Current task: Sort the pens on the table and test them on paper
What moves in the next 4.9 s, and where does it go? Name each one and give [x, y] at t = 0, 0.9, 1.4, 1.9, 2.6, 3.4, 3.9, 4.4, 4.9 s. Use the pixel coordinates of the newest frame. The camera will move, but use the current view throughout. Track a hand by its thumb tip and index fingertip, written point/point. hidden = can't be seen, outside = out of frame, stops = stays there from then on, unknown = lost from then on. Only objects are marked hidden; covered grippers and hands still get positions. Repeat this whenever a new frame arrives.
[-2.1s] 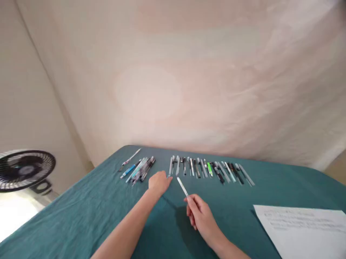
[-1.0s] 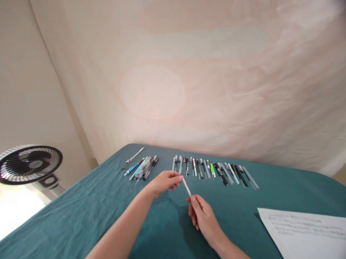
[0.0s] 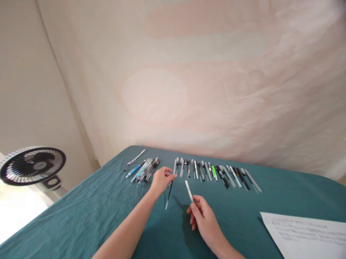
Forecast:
white pen barrel: [190, 192] [177, 186] [172, 190] [173, 190] [176, 179] [173, 188] [172, 192] stops
clear pen with black grip: [154, 168] [154, 168] [154, 168] [169, 179] [202, 201] [200, 202] [198, 210] [194, 221] [193, 219]
clear pen cap with black clip: hidden hidden hidden hidden [210, 185] [208, 186] [198, 185] [201, 189] [203, 192]
left hand: [177, 175]/[174, 172] [157, 172]/[157, 169] [153, 174]/[154, 172] unknown
right hand: [192, 202]/[190, 199] [178, 190]/[179, 185] [177, 198]/[176, 193] [189, 205]/[187, 203] [204, 191]/[200, 197] [203, 192]/[200, 199] [197, 197]/[195, 208] [205, 192]/[202, 200] [204, 191]/[201, 198]

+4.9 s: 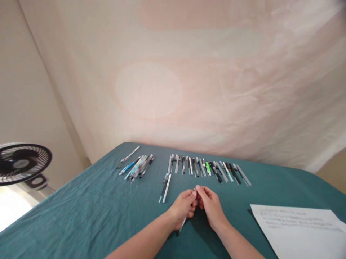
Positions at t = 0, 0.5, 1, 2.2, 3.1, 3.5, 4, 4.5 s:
clear pen with black grip: [188, 214] [189, 214] [170, 182] [165, 180] [186, 196] stops
clear pen cap with black clip: [198, 187] [200, 190] [181, 186] [174, 180] hidden hidden hidden hidden
small silver pen tip: hidden hidden hidden [164, 159] [182, 175] [182, 176] stops
left hand: [198, 190]/[197, 199] [198, 194]/[199, 199] [170, 167]/[174, 164] [165, 164]/[168, 160] [183, 177]/[186, 176] [183, 178]/[185, 177] [183, 179]/[185, 179] [184, 179]/[185, 180]
right hand: [199, 187]/[196, 193] [202, 183]/[199, 189] [182, 182]/[183, 183] [175, 182]/[173, 185] [187, 205]/[185, 212] [189, 202]/[185, 209] [187, 203]/[186, 208] [187, 203]/[187, 211]

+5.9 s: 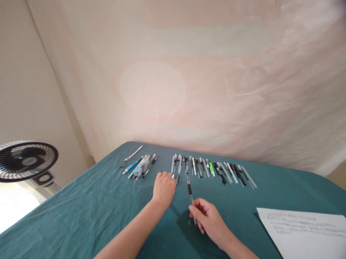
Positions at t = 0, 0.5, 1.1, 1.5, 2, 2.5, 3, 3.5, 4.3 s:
clear pen with black grip: [192, 201] [192, 201] [192, 202] [190, 201] [186, 207] [190, 203] [193, 197] [183, 193] [181, 192]
thin black ink refill: [187, 177] [187, 177] [187, 180] [187, 182] [169, 168] [177, 196] stops
left hand: [177, 183]/[176, 186] [178, 186]/[176, 188] [191, 185]/[194, 187] [187, 178]/[187, 181] [163, 155]/[165, 156] [182, 177]/[182, 179] [179, 177]/[175, 176] [173, 173]/[170, 169] [154, 169]/[148, 162]
right hand: [192, 206]/[193, 213] [191, 206]/[193, 212] [192, 205]/[192, 213] [190, 208]/[191, 215] [187, 214]/[189, 219] [190, 207]/[192, 214] [191, 199]/[192, 204] [180, 192]/[183, 185] [192, 205]/[192, 208]

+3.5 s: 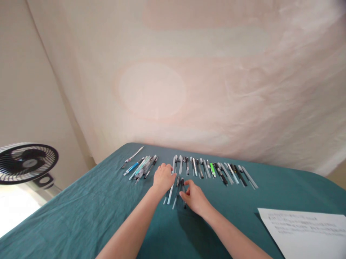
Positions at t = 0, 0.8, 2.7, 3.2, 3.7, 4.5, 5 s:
translucent grey pen: hidden hidden [218, 214] [218, 217] [210, 205] [211, 207] [212, 208]
frosted grey pen grip section: hidden hidden [225, 200] [225, 201] [212, 188] [215, 193] [216, 193]
left hand: [174, 174]/[171, 170] [156, 170]/[149, 163] [223, 206]/[223, 213] [223, 206]/[223, 214] [213, 196]/[214, 203] [216, 199]/[215, 206] [215, 198]/[219, 204]
right hand: [182, 193]/[184, 186] [194, 206]/[194, 209] unknown

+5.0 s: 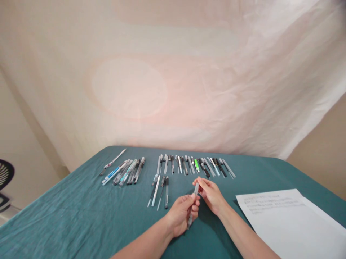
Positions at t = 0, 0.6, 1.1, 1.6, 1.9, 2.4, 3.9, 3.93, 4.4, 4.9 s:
translucent grey pen: [193, 204] [193, 203] [192, 202] [192, 203] [192, 203] [191, 205] [193, 213] [193, 214] [193, 216] [185, 207]
frosted grey pen grip section: [197, 189] [197, 187] [196, 187] [196, 188] [196, 189] [196, 190] [198, 185] [199, 185] [205, 178] hidden
thin black ink refill: hidden hidden hidden hidden hidden hidden [196, 195] [197, 196] [199, 193] [184, 183]
left hand: [195, 194]/[199, 199] [194, 192]/[199, 197] [194, 192]/[198, 197] [194, 192]/[198, 197] [194, 192]/[199, 198] [194, 193]/[198, 197] [196, 196]/[199, 200] [197, 197]/[199, 201] [199, 201]/[199, 205] [186, 187]/[189, 195]
right hand: [199, 178]/[196, 183] [200, 178]/[196, 181] [200, 178]/[196, 183] [198, 180]/[195, 184] [199, 181]/[195, 183] [199, 182]/[196, 184] [202, 179]/[199, 178] [202, 179]/[199, 178] [208, 174]/[206, 173] unknown

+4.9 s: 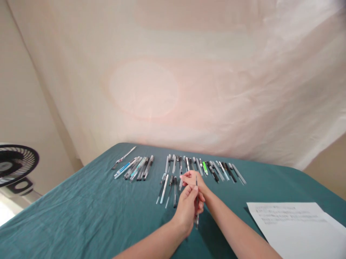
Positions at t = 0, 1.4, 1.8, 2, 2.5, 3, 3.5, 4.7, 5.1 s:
translucent grey pen: [197, 206] [199, 211] [197, 211] [194, 210] [197, 212] [193, 205] [181, 188] [181, 193] [181, 193]
thin black ink refill: [196, 182] [197, 186] [194, 185] [191, 183] [195, 177] hidden hidden [178, 195] [178, 195]
clear pen with grey cap: hidden [138, 169] [138, 169] [138, 169] [138, 169] [138, 169] [138, 169] [138, 169] [139, 160]
left hand: [198, 186]/[201, 195] [198, 190]/[201, 197] [196, 189]/[199, 194] [192, 187]/[195, 194] [196, 189]/[202, 196] [188, 181]/[194, 185] [176, 172]/[180, 171] [142, 170]/[140, 168] [142, 165]/[142, 163]

